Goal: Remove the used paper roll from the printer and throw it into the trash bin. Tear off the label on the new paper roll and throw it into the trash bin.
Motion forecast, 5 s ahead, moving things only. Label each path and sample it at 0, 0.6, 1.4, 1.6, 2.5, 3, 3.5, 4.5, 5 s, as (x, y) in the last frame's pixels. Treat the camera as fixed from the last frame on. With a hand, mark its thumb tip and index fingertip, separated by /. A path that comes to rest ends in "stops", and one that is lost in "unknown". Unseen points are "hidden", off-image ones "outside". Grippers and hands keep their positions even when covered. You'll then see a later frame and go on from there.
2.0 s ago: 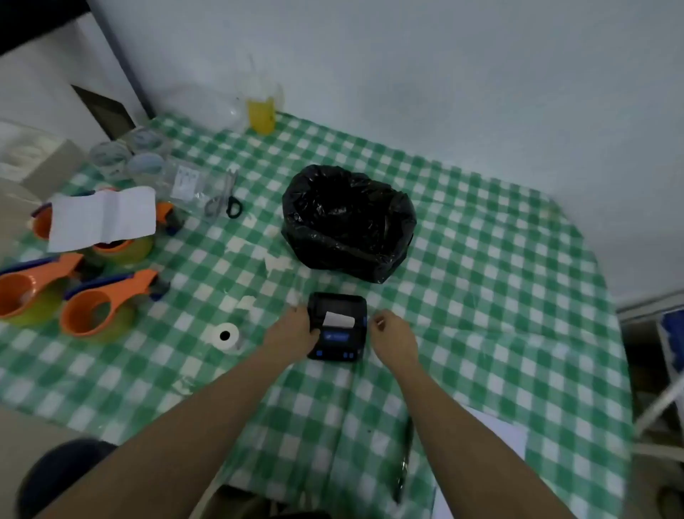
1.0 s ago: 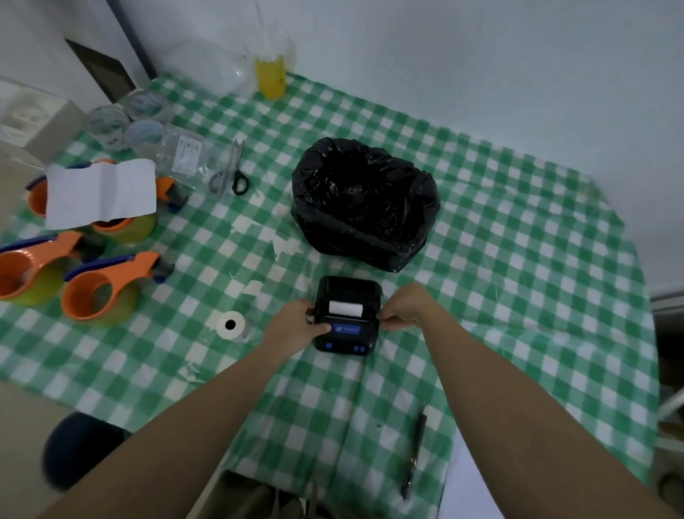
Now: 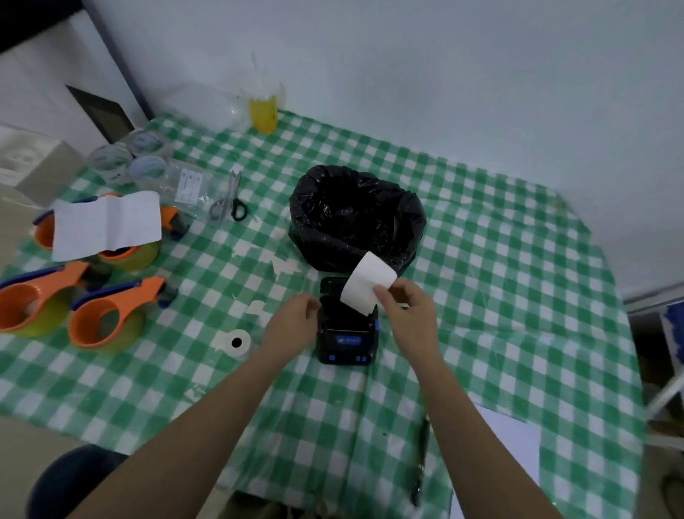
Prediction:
used white paper roll: (368, 282) (361, 240) (367, 240) stops
new white paper roll: (237, 344) (237, 344) (256, 330) (304, 322) (345, 304) (349, 309) (356, 301) (364, 295) (359, 290)
small red-bordered label: hidden hidden hidden (312, 320) (344, 297) (349, 302) (358, 295) (365, 287) (360, 282)
left hand: (309, 306)/(316, 303) (285, 296)/(294, 295) (268, 339)/(262, 311) (307, 335)/(303, 306) (328, 270)/(339, 289) (344, 282)/(337, 284) (352, 267)/(342, 277) (357, 255)/(348, 291) (351, 247)/(342, 285)
right hand: (378, 287)/(378, 293) (368, 246)/(368, 230) (325, 331)/(313, 331) (331, 310)/(326, 299) (361, 290)/(357, 274) (362, 289)/(354, 286) (369, 285)/(362, 286) (379, 274)/(370, 282) (384, 272)/(372, 275)

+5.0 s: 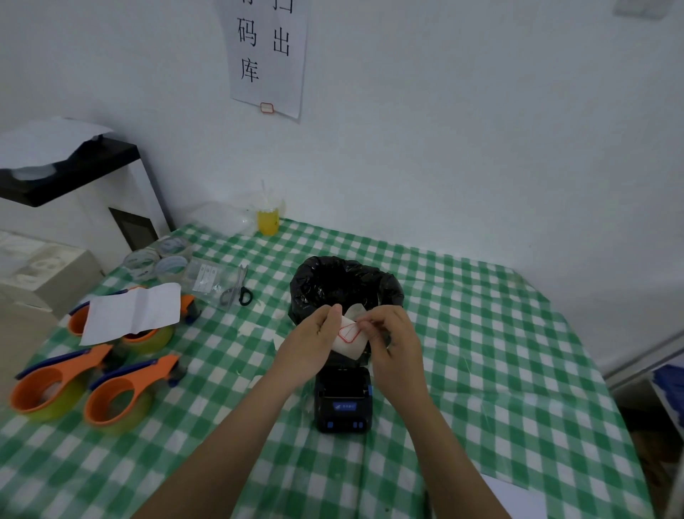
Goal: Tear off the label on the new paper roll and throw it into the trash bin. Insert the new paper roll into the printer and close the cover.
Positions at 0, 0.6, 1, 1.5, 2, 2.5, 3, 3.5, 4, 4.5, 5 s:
new white paper roll: (348, 338) (337, 340) (322, 341) (322, 337) (338, 350) (346, 376) (341, 381) (343, 380) (343, 380) (342, 391) (346, 391)
small red-bordered label: (348, 331) (371, 318) (361, 299) hidden hidden hidden hidden hidden hidden hidden hidden
left hand: (340, 306)/(335, 336) (325, 310)/(328, 338) (310, 313)/(311, 335) (312, 312)/(310, 335) (326, 327)/(331, 345) (327, 357)/(324, 370) (314, 379)/(317, 377) (321, 360)/(314, 345) (321, 364)/(335, 345) (314, 391)/(334, 365) (321, 394)/(333, 377)
right hand: (366, 322)/(357, 325) (386, 310)/(377, 310) (368, 300)/(366, 299) (372, 294)/(366, 291) (335, 361)/(338, 337) (348, 387)/(353, 367) (346, 386)/(346, 367) (352, 386)/(351, 374) (355, 397)/(354, 396) (355, 404)/(355, 400) (359, 382)/(357, 384)

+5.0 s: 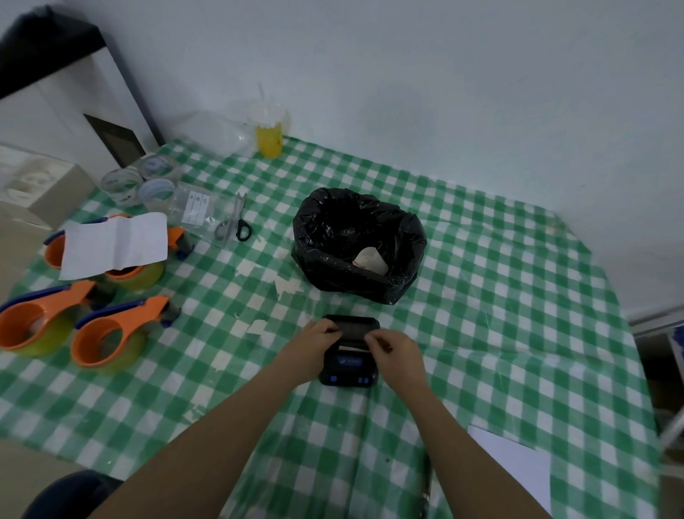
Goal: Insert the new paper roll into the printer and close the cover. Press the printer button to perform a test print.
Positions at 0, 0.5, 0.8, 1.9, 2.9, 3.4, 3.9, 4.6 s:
left hand: (325, 347)/(339, 329) (334, 334)/(330, 330) (332, 332)/(328, 320) (332, 376)/(321, 329) (331, 377)/(327, 355) stops
right hand: (367, 339)/(365, 339) (365, 345)/(379, 330) (373, 339)/(380, 323) (375, 377)/(381, 346) (377, 380)/(386, 354) (386, 385)/(390, 364) (388, 389)/(387, 371) (383, 388)/(383, 370)

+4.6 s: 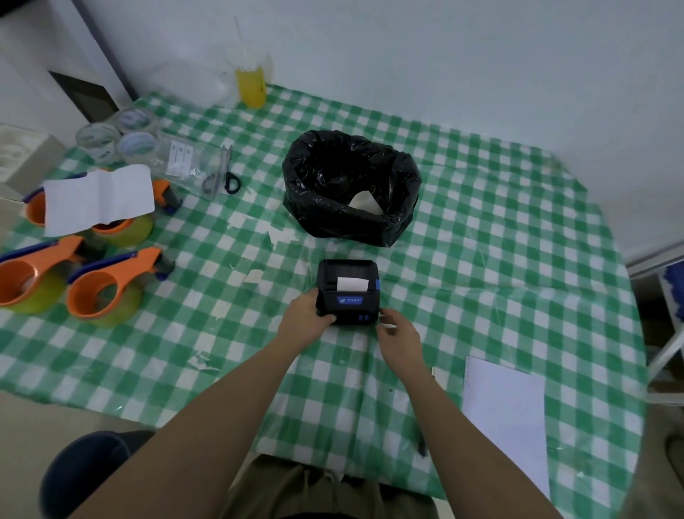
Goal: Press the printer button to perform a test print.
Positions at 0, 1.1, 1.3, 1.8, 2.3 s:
left hand: (334, 317)/(329, 296) (333, 318)/(329, 297) (333, 318)/(329, 298) (308, 316)/(306, 303) (311, 320)/(313, 306)
right hand: (382, 325)/(381, 309) (380, 326)/(381, 309) (380, 326)/(380, 309) (368, 317)/(379, 306) (368, 318)/(379, 310)

